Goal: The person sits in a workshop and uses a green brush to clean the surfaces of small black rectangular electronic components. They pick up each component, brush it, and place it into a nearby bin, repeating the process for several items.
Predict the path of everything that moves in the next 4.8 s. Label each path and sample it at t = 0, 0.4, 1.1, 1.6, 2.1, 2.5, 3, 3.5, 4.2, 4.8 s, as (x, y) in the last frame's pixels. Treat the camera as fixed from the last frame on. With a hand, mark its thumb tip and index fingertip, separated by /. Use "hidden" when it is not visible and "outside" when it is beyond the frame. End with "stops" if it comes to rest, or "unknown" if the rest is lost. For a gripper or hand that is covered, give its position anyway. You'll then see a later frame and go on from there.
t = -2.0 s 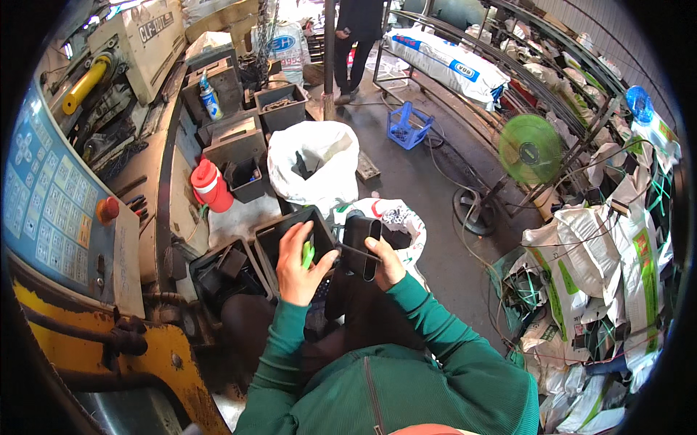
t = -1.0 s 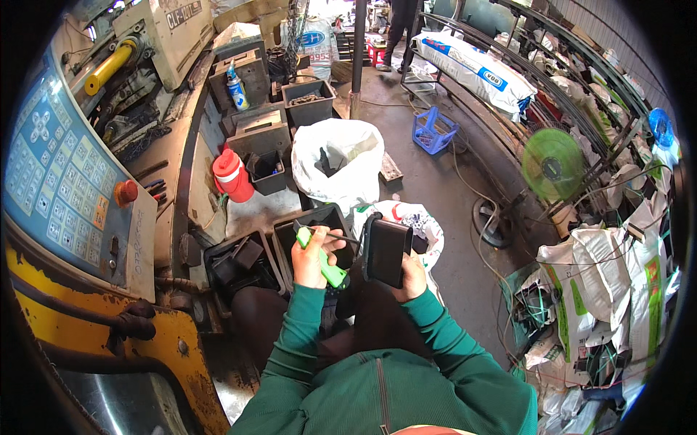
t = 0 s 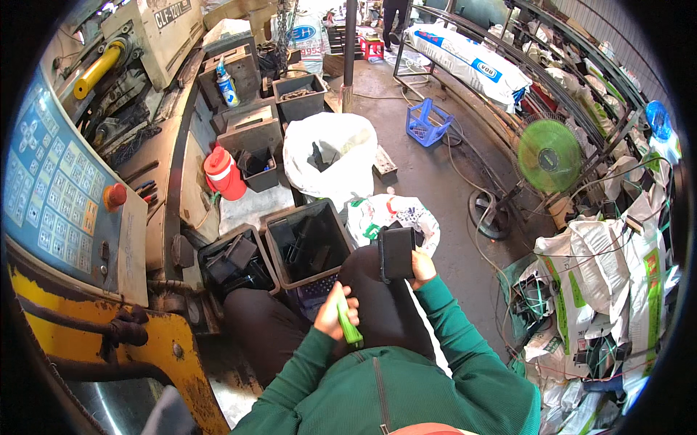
green utility knife: (346, 323) (344, 286) (320, 254) (320, 265) (232, 276) (237, 284) (272, 251) (276, 248) (287, 252) (287, 253)
black plastic case: (396, 253) (388, 252) (385, 256) (351, 262) (316, 260) hidden hidden hidden hidden hidden
black plastic case: hidden hidden hidden hidden hidden hidden (319, 254) (327, 238) (331, 234) (333, 229)
black plastic case: hidden hidden hidden hidden hidden hidden (298, 260) (300, 238) (306, 233) (304, 232)
left hand: (337, 284)/(349, 291) (352, 292)/(348, 277) (350, 250)/(343, 244) (336, 267)/(332, 264) (241, 276)/(240, 271) (247, 290)/(242, 280) (283, 252)/(272, 241) (283, 231)/(270, 225) (297, 238)/(295, 233) (296, 238)/(294, 237)
right hand: (402, 251)/(394, 245) (396, 243)/(384, 241) (390, 250)/(380, 248) (360, 249)/(345, 251) (330, 257)/(325, 249) (318, 262)/(323, 248) (322, 246)/(330, 237) (334, 219)/(330, 218) (342, 207)/(332, 212) (346, 210)/(331, 215)

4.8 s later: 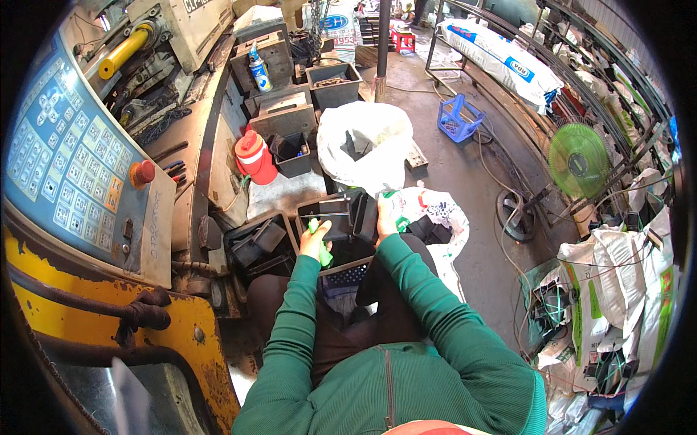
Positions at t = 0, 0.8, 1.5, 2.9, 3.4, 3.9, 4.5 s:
green utility knife: (318, 239) (318, 242) (378, 215) (385, 214) stops
black plastic case: (366, 217) (362, 224) (391, 241) (397, 235) stops
yellow sliding machine door with window: (114, 348) (114, 348) (114, 348) outside hidden hidden hidden
left hand: (329, 224)/(326, 223) (326, 242)/(320, 246) (82, 245)/(82, 197) unknown
right hand: (380, 199)/(364, 204) (371, 201)/(368, 206) (402, 210)/(374, 221) (410, 207)/(380, 214) (411, 207)/(378, 216) stops

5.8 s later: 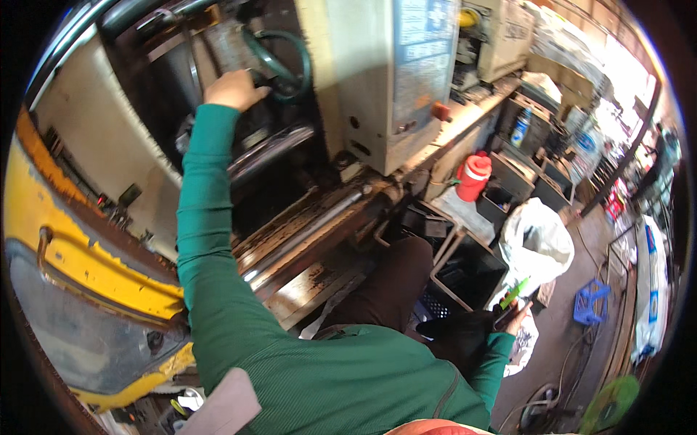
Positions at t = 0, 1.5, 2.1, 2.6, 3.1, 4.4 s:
left hand: (265, 90)/(246, 86) (215, 59)/(199, 57) (208, 68)/(194, 67) (213, 73)/(199, 71) (214, 67)/(200, 65) (212, 63)/(198, 60)

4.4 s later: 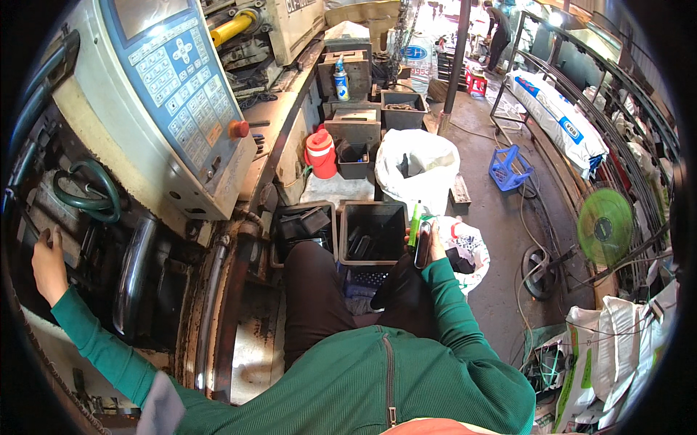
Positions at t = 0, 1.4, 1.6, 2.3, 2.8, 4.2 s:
green utility knife: (415, 224) (406, 222) (400, 221) (396, 219) (395, 220) (424, 232)
black plastic case: (423, 245) (413, 245) (404, 244) (399, 241) (400, 245) (436, 247)
left hand: (52, 227)/(44, 229) (51, 246)/(48, 250) (51, 255)/(50, 262) (51, 228)/(50, 232) unknown
right hand: (438, 222)/(409, 230) (424, 221)/(405, 224) (417, 220)/(396, 228) (410, 219)/(389, 226) (413, 221)/(391, 227) (452, 229)/(422, 226)

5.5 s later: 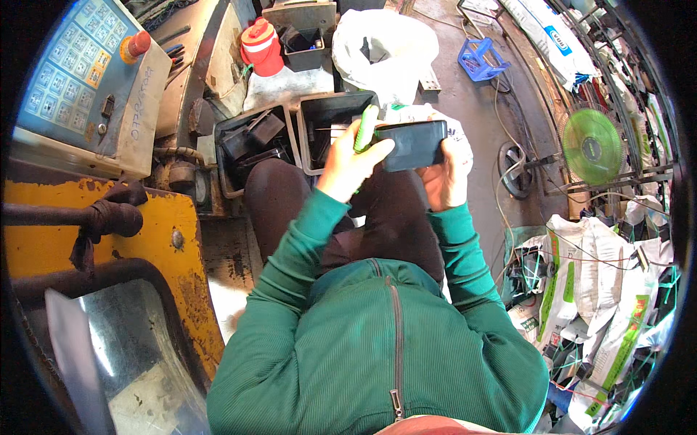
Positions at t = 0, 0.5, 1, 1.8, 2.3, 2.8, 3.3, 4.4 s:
green utility knife: (365, 130) (405, 177) (391, 170) (329, 135) (323, 122) (312, 115) (338, 113) (378, 121)
black plastic case: (412, 146) (418, 145) (414, 152) (449, 155) hidden hidden hidden hidden
black plastic case: hidden (361, 116) (361, 116) (361, 116) (358, 115) (367, 107) (427, 110) (414, 149)
black plastic case: hidden (343, 129) (343, 129) (338, 131) (339, 128) (337, 112) hidden hidden
thin black plastic sprue: hidden (335, 122) (335, 122) (329, 124) (335, 115) (329, 91) hidden hidden
left hand: (396, 152)/(385, 136) (411, 184)/(410, 159) (401, 166)/(394, 157) (336, 140)/(326, 138) (331, 129)/(328, 130) (326, 110)/(317, 118) (351, 114)/(340, 104) (394, 130)/(384, 111)
right hand: (447, 143)/(439, 127) (414, 165)/(423, 146) (409, 168)/(417, 147) (449, 151)/(458, 153) (393, 139)/(396, 116) (371, 125)/(376, 100) (427, 118)/(426, 109) (418, 160)/(417, 141)

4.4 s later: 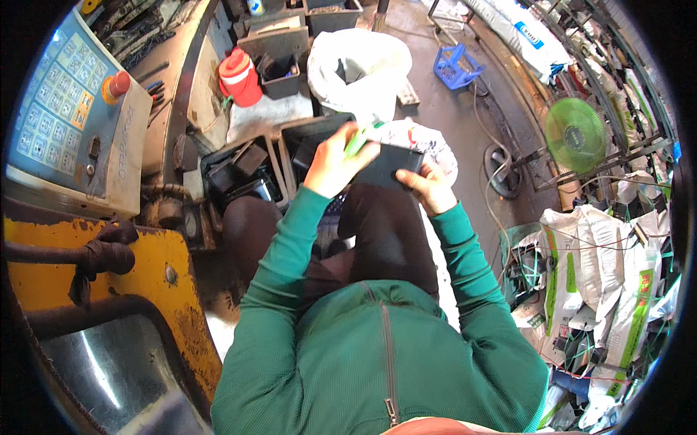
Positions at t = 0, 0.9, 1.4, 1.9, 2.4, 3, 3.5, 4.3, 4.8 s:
green utility knife: (355, 142) (354, 169) (378, 177) (298, 159) (302, 146) (343, 163) (370, 154) (369, 147) (370, 205)
black plastic case: (389, 166) (383, 157) (388, 152) (427, 146) hidden hidden hidden hidden hidden
black plastic case: hidden (309, 152) (309, 152) (304, 151) (323, 144) (394, 156) (407, 141) (416, 156) (414, 175)
thin black plastic sprue: hidden (307, 141) (307, 141) (301, 145) (313, 138) (370, 154) hidden hidden hidden
left hand: (371, 149)/(360, 131) (373, 169)/(362, 168) (387, 172)/(376, 168) (306, 159)/(293, 161) (311, 154)/(308, 154) (349, 138)/(358, 140) (372, 139)/(373, 137) (391, 160)/(385, 151) (386, 213)/(377, 203)
right hand: (399, 176)/(396, 157) (389, 179)/(395, 158) (393, 177)/(399, 156) (430, 158)/(437, 148) (414, 155)/(414, 145) (406, 142)/(380, 139) (411, 133)/(406, 125) (457, 154)/(412, 144) (426, 159)/(417, 151)

